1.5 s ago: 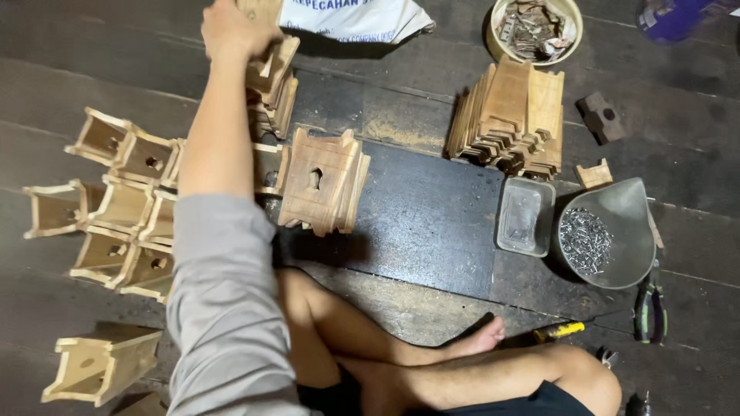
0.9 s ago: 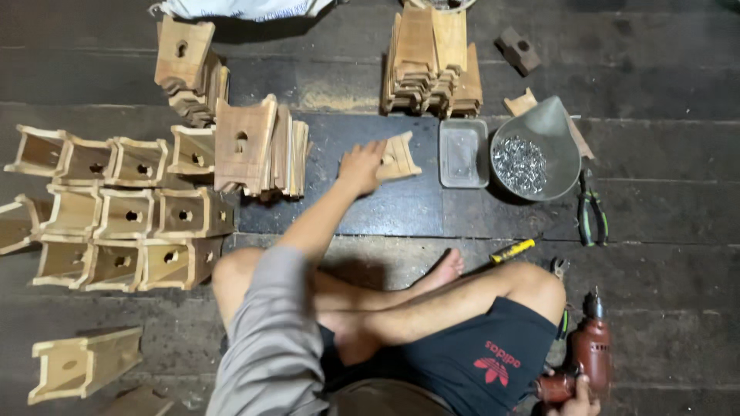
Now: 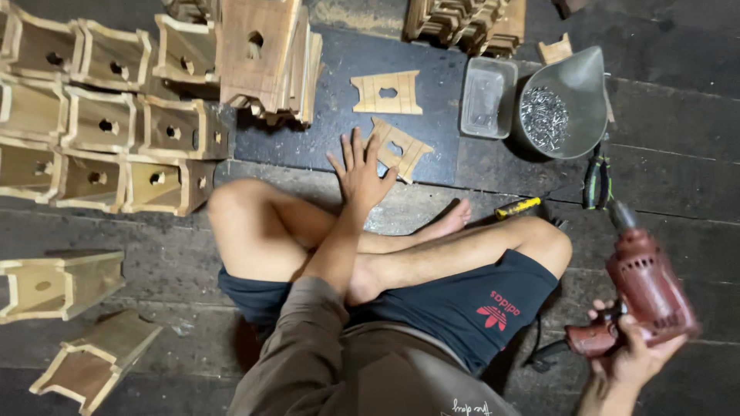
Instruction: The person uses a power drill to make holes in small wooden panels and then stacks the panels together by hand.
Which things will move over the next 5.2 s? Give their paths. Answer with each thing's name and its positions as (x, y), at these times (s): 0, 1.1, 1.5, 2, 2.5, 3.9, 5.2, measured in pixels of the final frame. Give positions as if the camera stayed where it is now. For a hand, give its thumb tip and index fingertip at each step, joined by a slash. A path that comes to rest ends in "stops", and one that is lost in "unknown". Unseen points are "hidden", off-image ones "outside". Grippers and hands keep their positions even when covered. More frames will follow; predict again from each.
red power drill: (642, 289) (455, 190) (441, 183) (426, 174) (427, 146) (390, 141) (415, 150)
small wooden panel with keyhole: (398, 149) (396, 144) (397, 145) (395, 145) (390, 146) (386, 133) (391, 143)
left hand: (395, 171)/(376, 134) (401, 173)/(372, 136) (404, 174)/(373, 137) (403, 175)/(372, 137) (374, 158)/(358, 139) (386, 161)/(366, 136) (397, 169)/(363, 134)
right hand: (625, 314)/(671, 303) (463, 215)/(486, 169) (448, 210)/(462, 157) (433, 201)/(442, 145) (441, 171)/(452, 112) (400, 168)/(401, 111) (422, 175)/(431, 118)

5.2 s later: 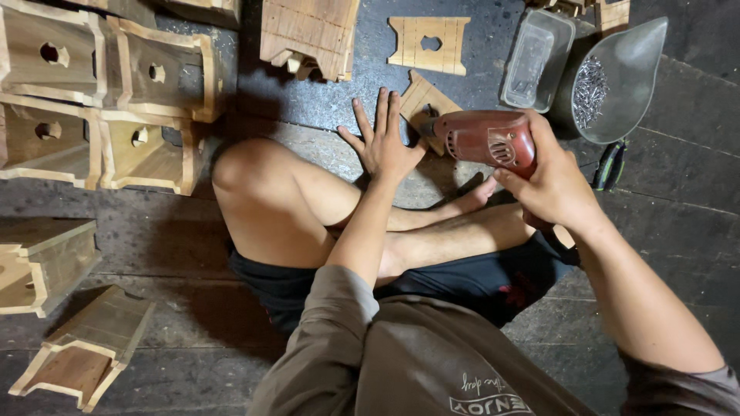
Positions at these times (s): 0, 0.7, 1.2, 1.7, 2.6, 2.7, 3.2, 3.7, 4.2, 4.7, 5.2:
red power drill: (486, 141) (546, 178) (562, 191) (517, 180) (497, 175) (494, 174) (524, 161) (486, 123) (473, 122) (486, 128) (496, 147)
small wooden panel with keyhole: (427, 109) (430, 121) (432, 130) (438, 113) (439, 113) (439, 113) (436, 109) (428, 103) (430, 99) (430, 96) (431, 103)
left hand: (429, 139)/(394, 93) (425, 153)/(420, 94) (423, 142)/(416, 117) (431, 145)/(416, 99) (440, 154)/(416, 99) (441, 155)/(416, 98) (427, 155)/(408, 96) (408, 116)/(399, 90) (415, 122)/(402, 89) (422, 129)/(403, 89) (419, 131)/(401, 87)
right hand: (492, 173)/(511, 103) (555, 215)/(595, 160) (559, 225)/(603, 181) (522, 204)/(561, 159) (501, 210)/(525, 151) (498, 209)/(522, 150) (532, 195)/(565, 136) (497, 155)/(522, 88) (481, 161)/(504, 93) (493, 162)/(518, 93) (500, 175)/(530, 115)

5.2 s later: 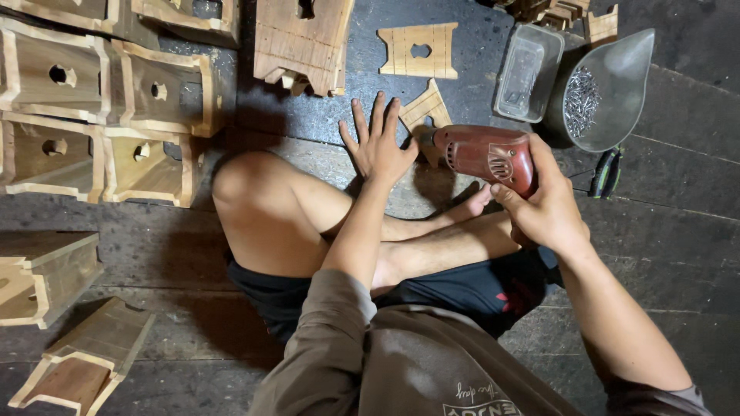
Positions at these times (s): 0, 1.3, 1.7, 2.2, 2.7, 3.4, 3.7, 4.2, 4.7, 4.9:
red power drill: (488, 157) (654, 260) (572, 292) (556, 294) (644, 320) (513, 193) (501, 187) (483, 178) (495, 173) (474, 146)
small wooden panel with keyhole: (425, 116) (410, 116) (442, 126) outside (302, 32) stops
small wooden panel with keyhole: (419, 51) (419, 51) (419, 51) (419, 51) (420, 74) (422, 123) (423, 121) (426, 122) (423, 123) (411, 118)
left hand: (414, 142)/(396, 101) (446, 146)/(406, 106) (446, 143)/(450, 124) (381, 41)/outside (427, 103)/(415, 76) (424, 159)/(402, 115) (425, 157)/(403, 114) (423, 162)/(407, 113) (413, 156)/(390, 111) (394, 133)/(383, 111)
right hand: (492, 185)/(520, 126) (641, 280)/(699, 278) (573, 310)/(565, 299) (557, 308)/(545, 296) (635, 341)/(658, 326) (516, 229)/(554, 190) (506, 215)/(543, 169) (491, 214)/(515, 155) (502, 204)/(528, 139) (487, 177)/(510, 115)

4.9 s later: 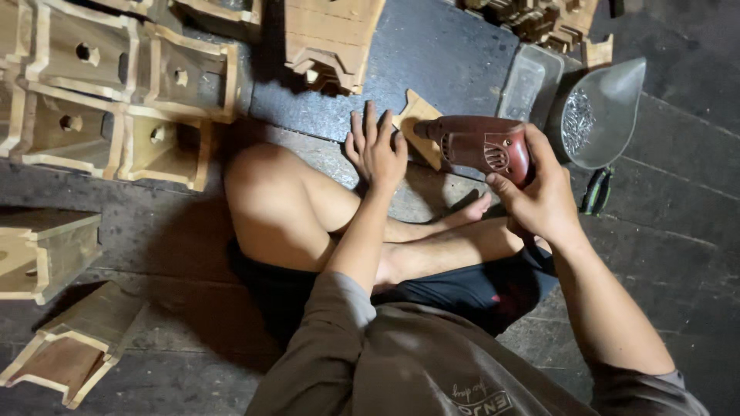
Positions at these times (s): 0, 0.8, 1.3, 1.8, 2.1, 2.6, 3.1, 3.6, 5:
red power drill: (481, 147) (450, 138) (502, 158) (483, 166) (474, 162) (498, 164) (565, 189) (531, 179) (514, 154)
small wooden panel with keyhole: (417, 121) (418, 115) (420, 124) (422, 124) (424, 124) (431, 125) (441, 107) (441, 111) (440, 115)
left hand: (400, 135)/(391, 113) (415, 144)/(394, 113) (411, 149)/(392, 110) (409, 149)/(390, 109) (414, 147)/(392, 109) (425, 157)/(396, 111) (432, 145)/(416, 119) (435, 138)/(427, 99) (433, 155)/(415, 98)
right hand: (491, 176)/(516, 119) (462, 173)/(477, 113) (507, 191)/(541, 127) (490, 196)/(516, 140) (478, 196)/(499, 134) (509, 194)/(531, 138) (564, 219)/(610, 181) (532, 209)/(570, 170) (526, 187)/(549, 133)

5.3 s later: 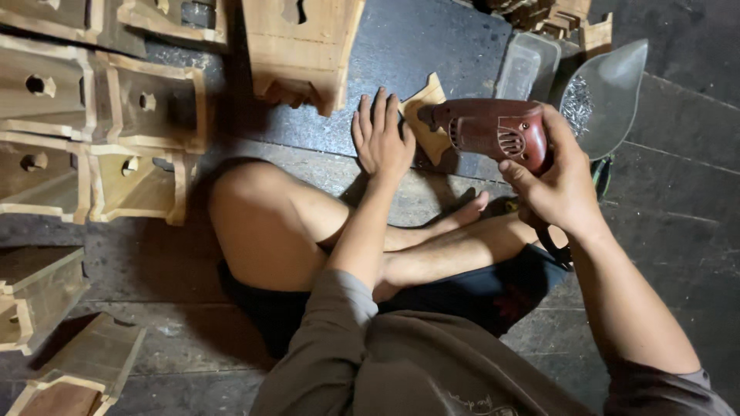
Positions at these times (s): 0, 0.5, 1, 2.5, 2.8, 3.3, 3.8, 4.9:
red power drill: (495, 133) (472, 126) (459, 130) (549, 199) outside (578, 344) (602, 372) (602, 372)
small wooden panel with keyhole: (428, 116) (426, 114) (426, 106) (429, 117) (423, 112) (429, 94) outside outside
large stack of wooden panels: (301, 60) (301, 60) (301, 60) (301, 60) (301, 60) (301, 60) (301, 60) (318, 39)
left hand: (405, 125)/(395, 96) (405, 122)/(396, 97) (418, 135)/(400, 98) (422, 146)/(400, 95) (453, 137)/(412, 96) (440, 142)/(424, 91) (379, 46)/outside outside
right hand: (506, 163)/(527, 106) (486, 157)/(507, 92) (473, 163)/(486, 99) (523, 203)/(544, 143) (638, 271)/(703, 258) (552, 327)/(541, 315) (608, 345)/(630, 368) outside

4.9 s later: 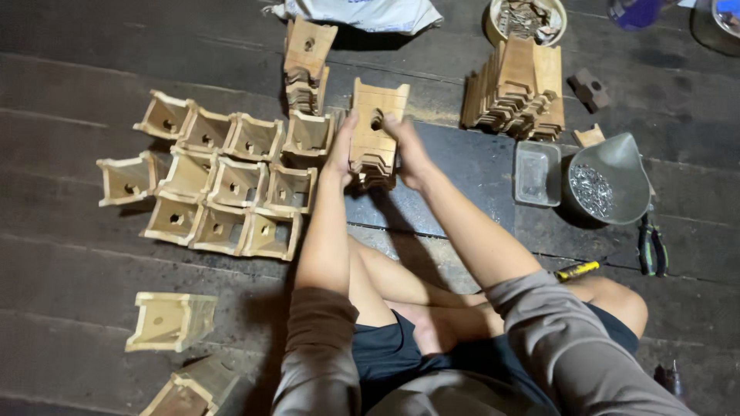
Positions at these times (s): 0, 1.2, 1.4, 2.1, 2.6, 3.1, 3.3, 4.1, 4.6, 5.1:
large stack of wooden panels: (375, 144) (378, 157) (374, 167) (370, 153) (374, 137) (370, 152) (368, 149) (373, 153) (366, 151) (376, 149)
small stack of wooden panels: hidden (380, 128) (383, 130) (400, 118) (464, 84) (455, 91) (451, 106) (428, 94) (432, 90) (434, 83)
left hand: (353, 111)/(352, 113) (348, 110)/(352, 95) (349, 116)/(345, 102) (344, 116)/(351, 98) (356, 139)/(347, 124) (335, 158)/(348, 155) (338, 151)/(364, 154) (346, 150)/(363, 150) (353, 148)/(366, 147) (365, 152)/(375, 152)
right hand: (379, 115)/(400, 109) (376, 131)/(385, 124) (380, 128)/(385, 126) (402, 116)/(407, 114) (457, 81)/(470, 71) (458, 89)/(462, 75) (453, 105)/(464, 86) (430, 88)/(433, 83) (429, 85)/(436, 80) (400, 114)/(395, 110)

